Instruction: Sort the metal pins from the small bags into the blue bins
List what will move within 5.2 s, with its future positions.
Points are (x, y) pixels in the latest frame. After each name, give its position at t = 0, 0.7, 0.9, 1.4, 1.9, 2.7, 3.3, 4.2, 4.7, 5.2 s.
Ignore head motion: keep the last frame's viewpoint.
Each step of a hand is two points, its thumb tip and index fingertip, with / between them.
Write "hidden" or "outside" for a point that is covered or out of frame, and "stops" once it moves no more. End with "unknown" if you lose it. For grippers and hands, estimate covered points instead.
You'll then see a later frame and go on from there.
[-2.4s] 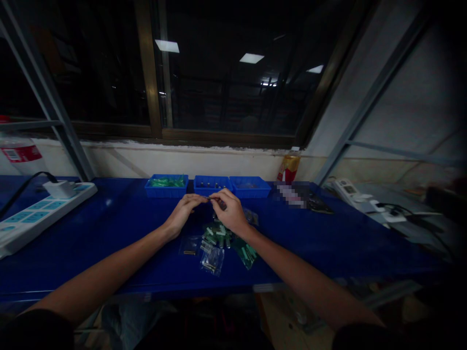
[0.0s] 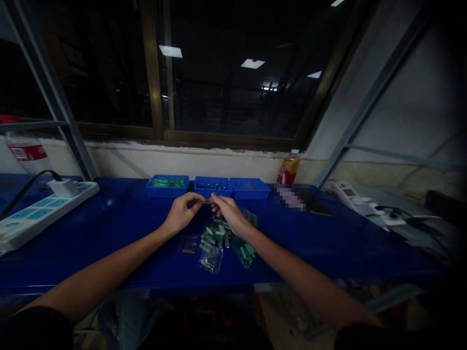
left hand: (202, 203)/(205, 201) (204, 199)/(204, 204) (201, 200)/(202, 200) (206, 202)/(208, 209) (199, 198)/(201, 199) (199, 196)/(205, 202) (203, 213)/(212, 208) (207, 210)/(212, 206) (200, 197)/(200, 200) (199, 208)/(209, 205)

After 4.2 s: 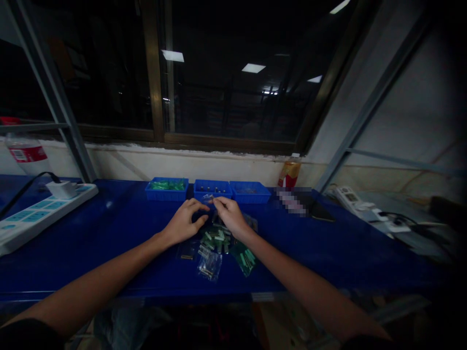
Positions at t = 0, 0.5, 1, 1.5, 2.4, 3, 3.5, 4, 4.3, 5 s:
small clear plastic bag: (209, 200) (201, 199) (206, 207) (200, 209) (205, 204) (207, 211) (245, 188) hidden hidden hidden
hexagonal metal pin: hidden hidden hidden hidden hidden hidden hidden (206, 209) (207, 209) (213, 195)
left hand: (207, 215)/(212, 210) (200, 201)/(199, 204) (198, 212)/(209, 210) (200, 202)/(201, 211) (203, 207)/(205, 209) (205, 206)/(205, 205) (208, 223)/(212, 219) (202, 208)/(204, 206) (206, 210)/(207, 209) (206, 207)/(209, 216)
right hand: (213, 200)/(209, 204) (208, 206)/(207, 202) (210, 208)/(210, 201) (206, 214)/(200, 211) (212, 207)/(204, 206) (209, 204)/(208, 204) (245, 185)/(243, 186) (211, 215)/(206, 206) (210, 211)/(209, 211) (216, 194)/(216, 196)

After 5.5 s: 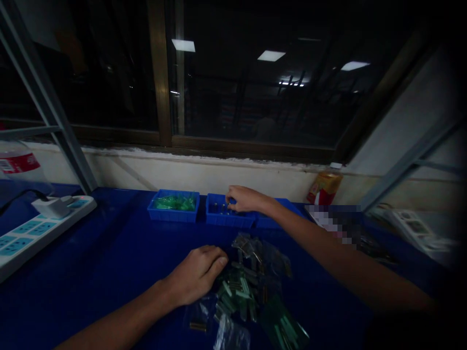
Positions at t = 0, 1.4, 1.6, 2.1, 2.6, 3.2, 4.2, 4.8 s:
small bag with green contents: (238, 291) (211, 242) (211, 238) (222, 235) (213, 242) (217, 235) (222, 238) (214, 237)
left hand: (226, 257)/(230, 266) (214, 246)/(209, 233) (211, 241)/(209, 231) (215, 248)/(219, 245) (212, 236)/(211, 237) (214, 240)/(216, 238) (219, 245)/(219, 243) (211, 236)/(208, 236)
right hand: (229, 207)/(228, 204) (233, 242)/(229, 241) (224, 227)/(220, 230) (228, 237)/(230, 219) (232, 242)/(220, 240) (225, 238)/(220, 235) (229, 235)/(224, 238) (231, 239)/(221, 237)

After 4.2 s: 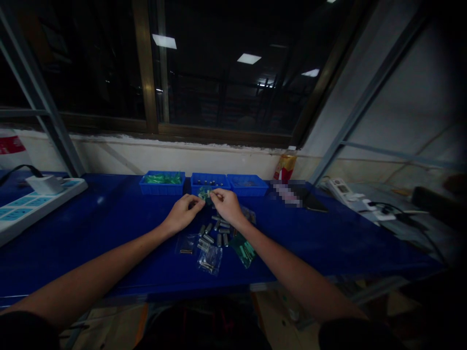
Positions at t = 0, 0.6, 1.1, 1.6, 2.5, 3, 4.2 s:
small bag with green contents: (204, 195) (199, 194) (205, 198) (199, 197) (230, 188) (244, 184) (244, 184)
hexagonal metal pin: hidden hidden hidden hidden (203, 222) (202, 203) (204, 204)
left hand: (203, 201)/(203, 203) (196, 196)/(194, 198) (204, 206)/(206, 205) (197, 197)/(195, 199) (207, 222)/(207, 222) (201, 204)/(201, 204) (203, 203)/(203, 206)

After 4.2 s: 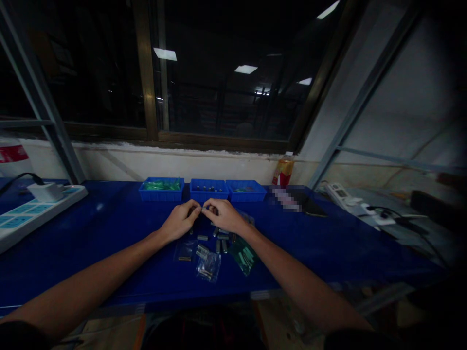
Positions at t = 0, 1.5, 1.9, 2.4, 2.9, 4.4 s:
hexagonal metal pin: (202, 209) (201, 207) (210, 197) (202, 183) (196, 186) hidden
left hand: (201, 208)/(202, 212) (198, 204)/(198, 214) (201, 209)/(201, 219) (204, 218)/(202, 224) (204, 222)/(204, 224) (195, 221)/(196, 220)
right hand: (204, 211)/(204, 210) (203, 210)/(202, 206) (211, 196)/(213, 195) (203, 182)/(205, 181) (197, 187)/(200, 185) (206, 213)/(204, 211)

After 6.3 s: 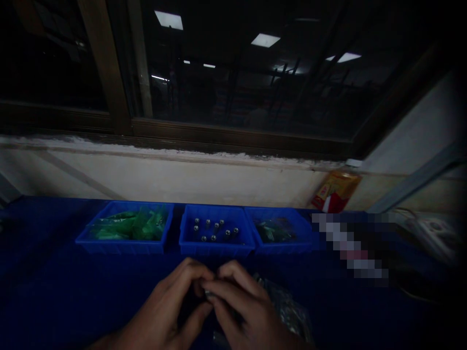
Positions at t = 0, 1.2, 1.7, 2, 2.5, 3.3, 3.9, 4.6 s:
hexagonal metal pin: (208, 293) (204, 300) (212, 312) (207, 300) (207, 303) (206, 309) stops
left hand: (203, 304)/(212, 288) (204, 304)/(203, 303) (198, 326)/(206, 314) (202, 307)/(203, 306) (203, 310)/(205, 303) (202, 308)/(200, 316) (200, 305)/(192, 329) (199, 302)/(194, 325)
right hand: (217, 301)/(197, 292) (210, 317)/(209, 317) (202, 319)/(213, 328) (206, 317)/(208, 309) (211, 309)/(213, 313) (213, 315)/(211, 314) (212, 321)/(209, 314) (213, 321)/(207, 309)

